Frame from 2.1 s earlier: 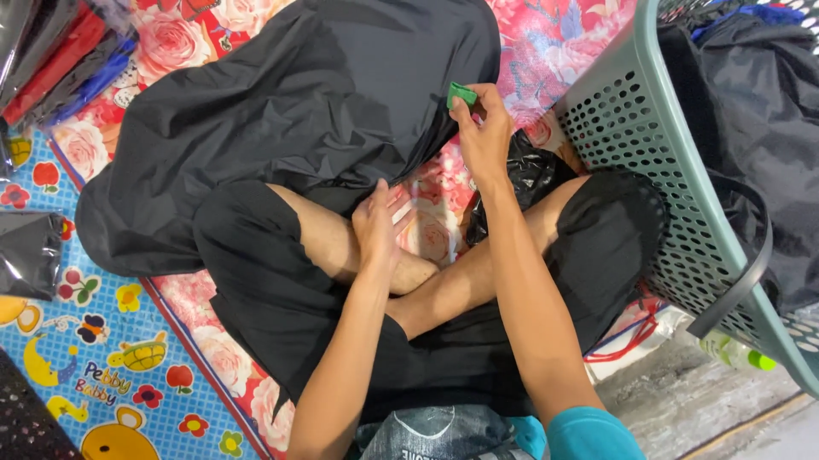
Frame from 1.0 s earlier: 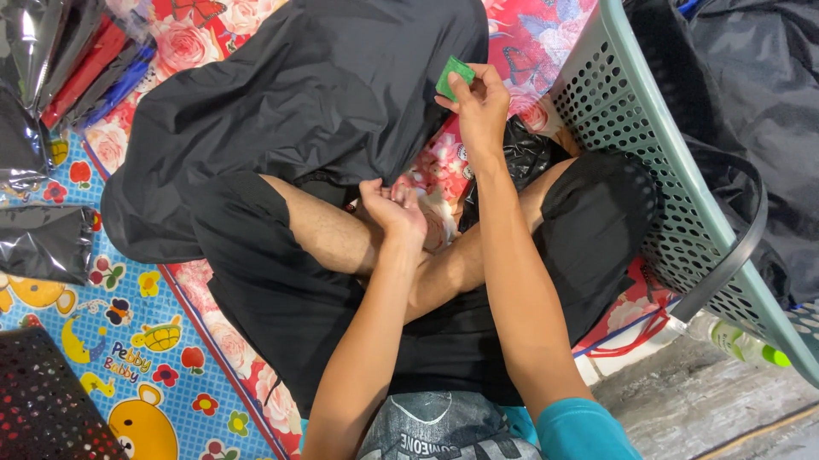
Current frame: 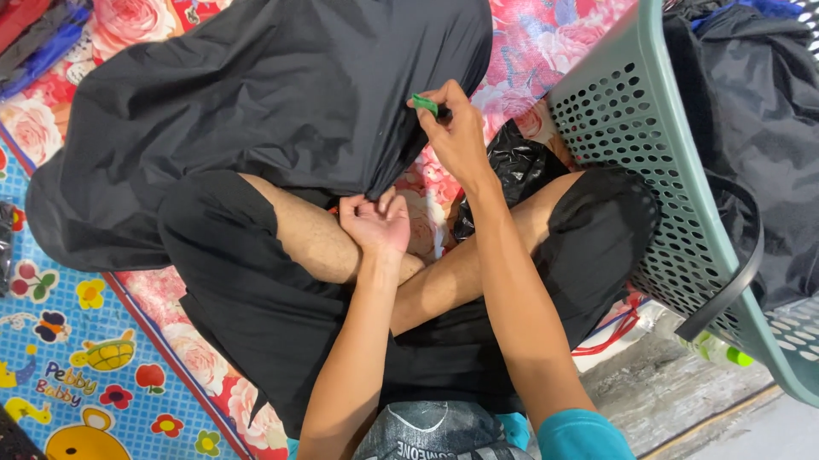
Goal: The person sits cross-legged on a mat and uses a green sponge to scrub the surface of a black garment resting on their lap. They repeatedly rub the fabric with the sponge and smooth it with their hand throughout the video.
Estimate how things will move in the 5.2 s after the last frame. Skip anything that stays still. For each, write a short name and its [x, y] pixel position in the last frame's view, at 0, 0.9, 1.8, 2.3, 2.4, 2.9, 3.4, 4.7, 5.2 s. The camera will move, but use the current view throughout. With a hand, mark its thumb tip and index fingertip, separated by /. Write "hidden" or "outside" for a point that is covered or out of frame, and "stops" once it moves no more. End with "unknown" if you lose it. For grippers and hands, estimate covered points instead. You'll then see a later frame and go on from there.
green sponge: [425, 105] [446, 149] [455, 130] [448, 153] [449, 155] [427, 153] [418, 132] [381, 141] [373, 138]
black garment: [271, 105] [265, 110] [265, 117] [268, 110] [273, 111] [276, 106] [255, 107] [236, 117] [232, 113]
left hand: [366, 194]/[368, 200] [388, 184]/[388, 195] [385, 184]/[374, 195] [384, 183]/[371, 194] [386, 184]/[375, 193] [373, 176]/[369, 182] [323, 156]/[357, 172] [308, 157]/[358, 165] [311, 159]/[359, 161]
right hand: [424, 110]/[436, 114] [429, 134]/[435, 136] [442, 134]/[440, 141] [434, 139]/[435, 135] [436, 135]/[440, 132] [397, 144]/[409, 147] [420, 135]/[414, 112] [389, 155]/[388, 141] [375, 153]/[371, 148]

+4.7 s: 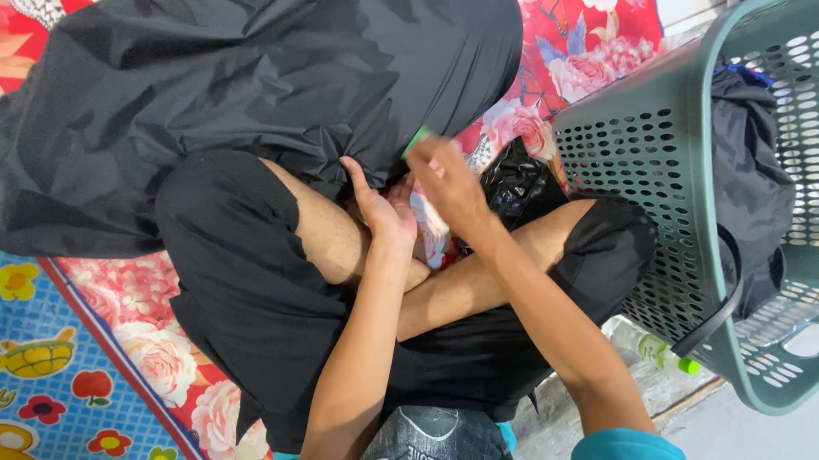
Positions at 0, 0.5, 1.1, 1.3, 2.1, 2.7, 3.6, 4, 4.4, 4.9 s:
green sponge: [417, 142] [413, 138] [410, 133] [409, 140] [414, 125] [385, 148] [444, 98] [433, 125] [401, 150] [491, 124]
right hand: [423, 157]/[424, 143] [413, 154]/[410, 148] [406, 152]/[403, 143] [409, 161]/[402, 150] [409, 149]/[404, 142] [391, 163]/[386, 153] [441, 124]/[437, 131] [433, 141]/[431, 138] [396, 171]/[395, 165] [490, 124]/[487, 123]

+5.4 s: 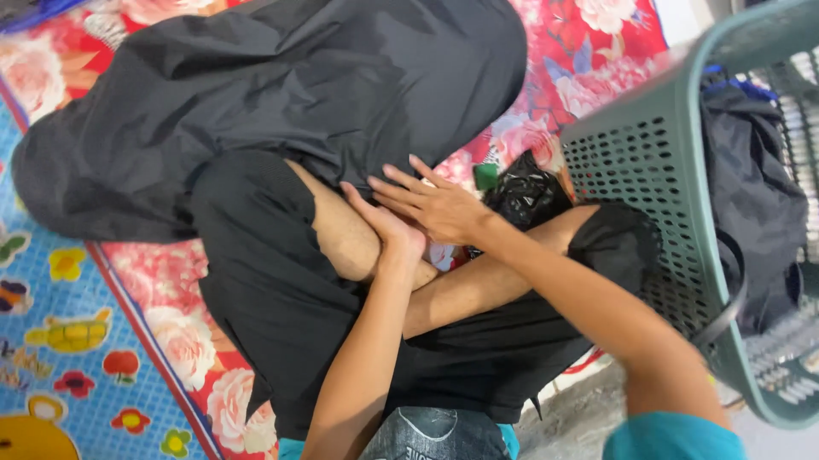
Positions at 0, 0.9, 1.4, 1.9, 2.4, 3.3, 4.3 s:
green sponge: [485, 176] [485, 176] [485, 176] [487, 174] [474, 148] [436, 143] [423, 134]
black garment: [282, 100] [282, 100] [282, 100] [282, 100] [282, 100] [298, 98] [299, 97]
left hand: [351, 178]/[395, 193] [343, 174]/[388, 179] [342, 175]/[385, 185] [355, 174]/[392, 185] [371, 177]/[389, 190] [389, 159]/[396, 168] [381, 162]/[394, 182]
right hand: [411, 216]/[391, 199] [461, 204]/[447, 201] [497, 168]/[488, 158] [480, 183]/[485, 168] [469, 154]/[471, 142] [439, 156]/[438, 150] [425, 154]/[419, 139]

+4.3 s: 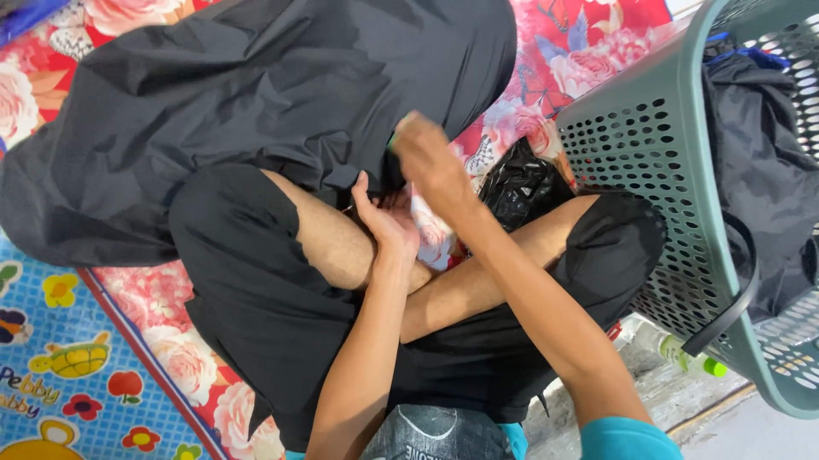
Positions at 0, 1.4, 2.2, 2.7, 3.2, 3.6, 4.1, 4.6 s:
green sponge: [398, 134] [475, 118] [467, 164] [463, 188] [463, 188] [463, 188] [463, 188] [448, 165]
left hand: [359, 166]/[377, 184] [354, 171]/[374, 188] [317, 181]/[367, 188] [334, 193]/[368, 182] [327, 186]/[368, 192] [335, 189]/[372, 199] [354, 190]/[379, 202] [437, 179]/[435, 179]
right hand: [403, 153]/[396, 138] [478, 119]/[475, 114] [408, 132]/[429, 85] [401, 112]/[414, 51] [375, 178]/[369, 138] [337, 183]/[323, 159] [490, 154]/[506, 130] [445, 178]/[450, 167]

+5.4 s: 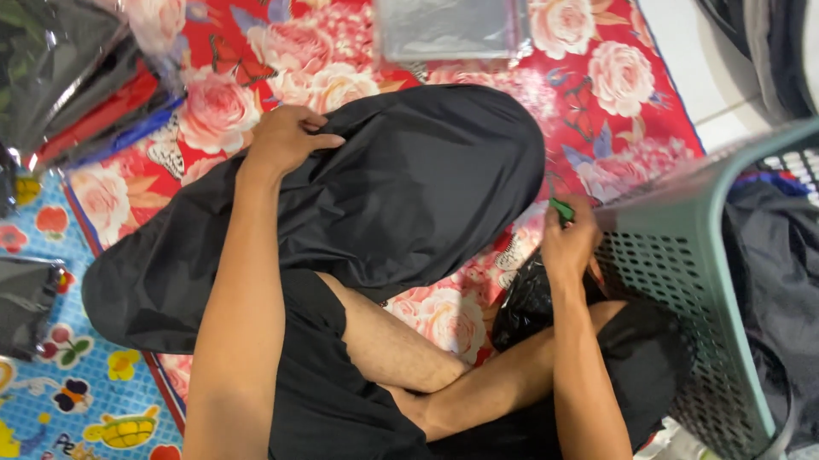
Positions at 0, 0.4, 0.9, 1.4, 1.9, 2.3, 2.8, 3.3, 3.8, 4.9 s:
green sponge: [562, 210] [565, 197] [451, 156] [334, 142] [330, 141] [320, 114] [401, 49] [427, 70] [460, 68] [396, 271]
black garment: [326, 204] [317, 219] [316, 219] [315, 223] [313, 224] [312, 222] [310, 221] [326, 205] stops
left hand: [339, 140]/[324, 125] [306, 97]/[305, 111] [311, 100]/[311, 113] [315, 105]/[315, 106] [316, 105]/[315, 106] [317, 106]/[315, 108] [316, 107]/[313, 109] [423, 153]/[421, 102] [394, 123]/[398, 99] [265, 379]/[236, 354]
right hand: [554, 207]/[557, 197] [559, 196]/[561, 185] [437, 144]/[433, 135] [346, 146]/[342, 138] [345, 150]/[339, 141] [326, 129]/[320, 122] [408, 62]/[398, 55] [437, 66]/[439, 71] [473, 68]/[469, 66] [413, 262]/[408, 252]

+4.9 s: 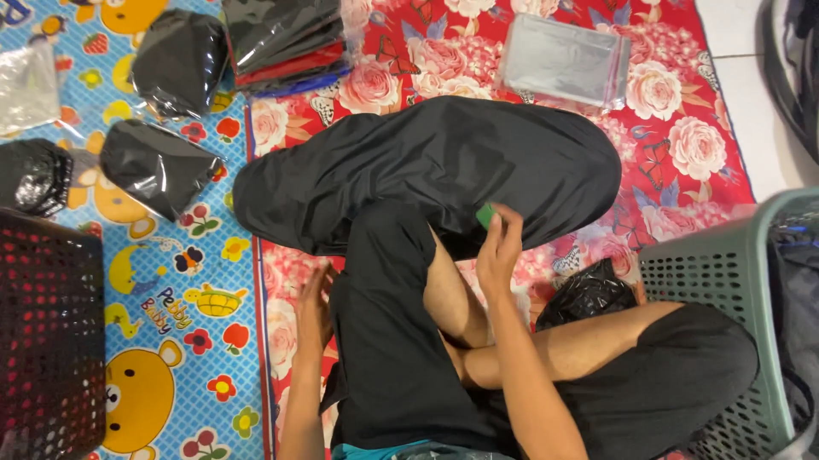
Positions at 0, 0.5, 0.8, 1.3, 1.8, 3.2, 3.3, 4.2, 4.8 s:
green sponge: [486, 216] [605, 270] [670, 349] [580, 276] [711, 300] [396, 249] [395, 251] [416, 172] [344, 116]
black garment: [429, 172] [429, 172] [429, 172] [429, 172] [429, 172] [427, 174] [429, 175] [432, 181] [408, 186]
left hand: [338, 290]/[326, 260] [312, 315]/[307, 299] [231, 343]/[225, 334] outside [387, 248]/[383, 256] [361, 258]/[358, 258] [361, 259]/[359, 259] [377, 250]/[361, 228] [362, 249]/[366, 248]
right hand: [501, 213]/[498, 207] [630, 279]/[627, 273] [713, 373]/[703, 345] [610, 289]/[595, 270] [747, 332]/[734, 304] [397, 245]/[394, 245] [395, 246]/[392, 246] [404, 173]/[405, 172] [330, 134]/[337, 132]

